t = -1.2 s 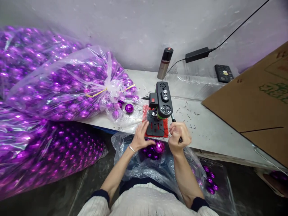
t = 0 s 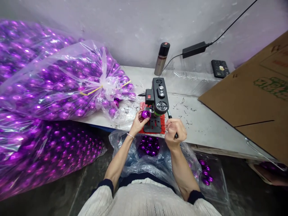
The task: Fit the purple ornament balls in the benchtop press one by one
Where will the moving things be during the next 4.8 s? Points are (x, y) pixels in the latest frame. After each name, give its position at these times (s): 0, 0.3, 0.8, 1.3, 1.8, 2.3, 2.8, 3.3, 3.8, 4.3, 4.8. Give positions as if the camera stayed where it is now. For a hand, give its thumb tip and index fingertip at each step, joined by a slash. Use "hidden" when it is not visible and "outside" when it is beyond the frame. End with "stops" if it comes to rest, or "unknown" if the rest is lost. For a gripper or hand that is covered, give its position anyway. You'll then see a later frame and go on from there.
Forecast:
shiny purple ornament ball: (145, 115) (148, 115) (154, 120) (153, 120) (154, 119) (153, 129) hidden hidden hidden hidden hidden
shiny purple ornament ball: hidden hidden hidden hidden hidden hidden hidden hidden (133, 98) (144, 115) (152, 120)
black-handled press lever: (173, 125) (173, 125) (173, 126) (169, 130) (168, 129) (175, 125) (172, 125) stops
left hand: (149, 118)/(144, 110) (151, 119)/(146, 112) (156, 125)/(151, 115) (156, 126)/(151, 115) (156, 126)/(152, 115) (154, 136)/(152, 125) (132, 98)/(129, 92) (133, 91)/(133, 92) (133, 93)/(131, 94) (144, 114)/(141, 109) (154, 124)/(150, 114)
right hand: (169, 124)/(166, 131) (170, 124)/(165, 131) (170, 124)/(165, 130) (168, 131)/(162, 133) (166, 133)/(161, 135) (172, 122)/(167, 130) (169, 125)/(165, 132) stops

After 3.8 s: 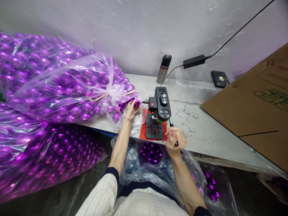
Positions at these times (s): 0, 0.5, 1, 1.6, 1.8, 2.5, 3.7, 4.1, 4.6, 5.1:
shiny purple ornament ball: (136, 104) (147, 121) (154, 126) stops
black-handled press lever: (174, 133) (175, 132) (175, 133) (175, 133) (175, 134) (172, 137) (171, 137) (171, 137) (175, 135) (171, 138)
left hand: (137, 99)/(134, 100) (147, 120)/(144, 114) (157, 130)/(152, 120) (156, 130)/(153, 120) stops
right hand: (172, 133)/(167, 139) (172, 131)/(168, 137) (172, 132)/(167, 138) (172, 133)/(167, 138) (172, 133)/(167, 138) (170, 139)/(165, 141) (171, 139)/(165, 142) (170, 140)/(165, 142) (173, 135)/(168, 140) (170, 140)/(164, 141)

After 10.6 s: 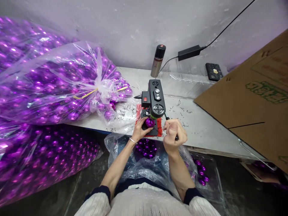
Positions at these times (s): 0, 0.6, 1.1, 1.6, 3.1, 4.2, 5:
shiny purple ornament ball: (150, 122) (146, 147) hidden hidden hidden hidden hidden
shiny purple ornament ball: hidden hidden hidden (129, 112) (147, 122) (150, 122) (150, 121)
black-handled press lever: (172, 128) (169, 130) (169, 129) (168, 130) (172, 127) (168, 131) (165, 133)
left hand: (153, 127)/(149, 117) (151, 147)/(148, 143) (127, 101)/(124, 93) (126, 111)/(128, 108) (149, 124)/(145, 116) (152, 127)/(149, 118) (153, 127)/(149, 118)
right hand: (171, 125)/(164, 133) (167, 128)/(162, 135) (167, 128)/(162, 136) (166, 128)/(162, 136) (169, 122)/(165, 131) (165, 131)/(161, 136) (164, 136)/(159, 138)

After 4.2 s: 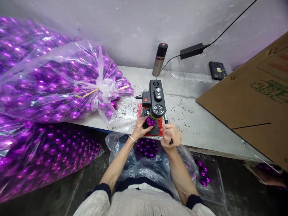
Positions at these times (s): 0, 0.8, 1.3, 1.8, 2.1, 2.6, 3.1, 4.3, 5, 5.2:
shiny purple ornament ball: hidden hidden hidden (113, 106) (112, 104) (138, 106) (123, 106) (150, 122) stops
black-handled press lever: (169, 131) (166, 133) (173, 127) (171, 130) (170, 130) (170, 131) (169, 131) (169, 130) (169, 131) (167, 133)
left hand: (153, 127)/(150, 117) (154, 127)/(150, 118) (153, 129)/(150, 119) (133, 122)/(134, 116) (116, 108)/(113, 101) (125, 111)/(126, 102) (125, 109)/(123, 99) (153, 127)/(149, 117) stops
right hand: (166, 131)/(162, 136) (165, 136)/(159, 138) (171, 124)/(166, 133) (168, 127)/(164, 135) (167, 128)/(163, 136) (166, 129)/(163, 136) (166, 129)/(162, 136) (166, 130)/(161, 135) (165, 131)/(160, 136) (165, 133)/(160, 137)

